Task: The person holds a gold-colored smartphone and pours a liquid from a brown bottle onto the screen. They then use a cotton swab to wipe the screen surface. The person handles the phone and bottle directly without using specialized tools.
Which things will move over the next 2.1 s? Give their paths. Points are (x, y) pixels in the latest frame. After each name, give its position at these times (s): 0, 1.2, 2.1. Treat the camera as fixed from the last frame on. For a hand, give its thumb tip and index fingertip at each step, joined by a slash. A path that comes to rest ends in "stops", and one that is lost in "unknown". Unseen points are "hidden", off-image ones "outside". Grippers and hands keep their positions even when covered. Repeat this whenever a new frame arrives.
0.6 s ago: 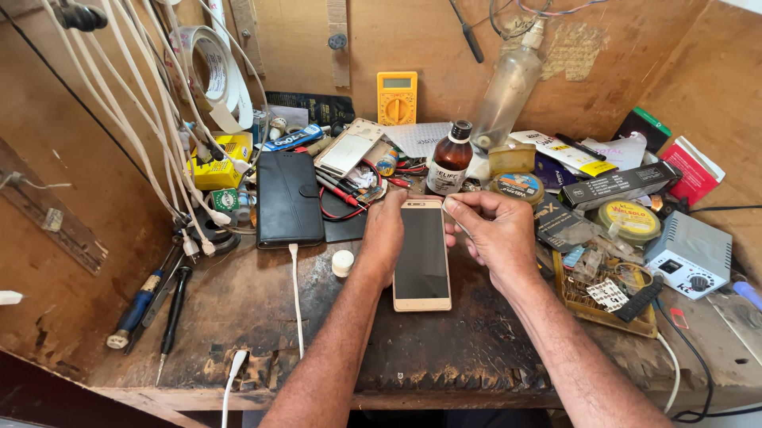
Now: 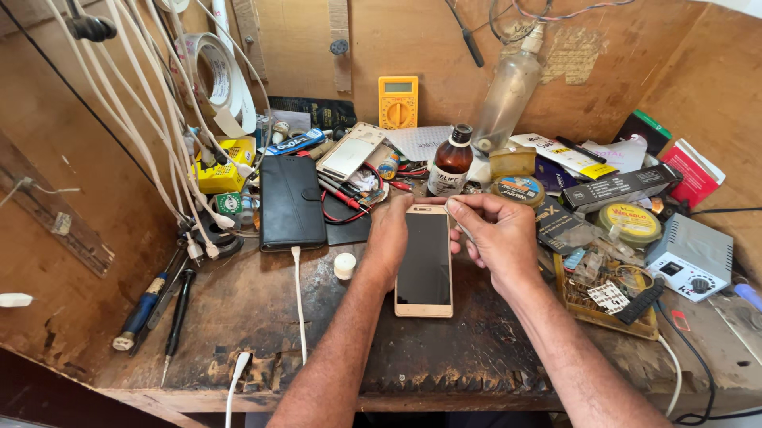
left hand: (407, 195)/(447, 202) (403, 187)/(438, 198) (387, 193)/(412, 202)
right hand: (452, 206)/(448, 202) (460, 193)/(457, 191) (455, 203)/(455, 197)

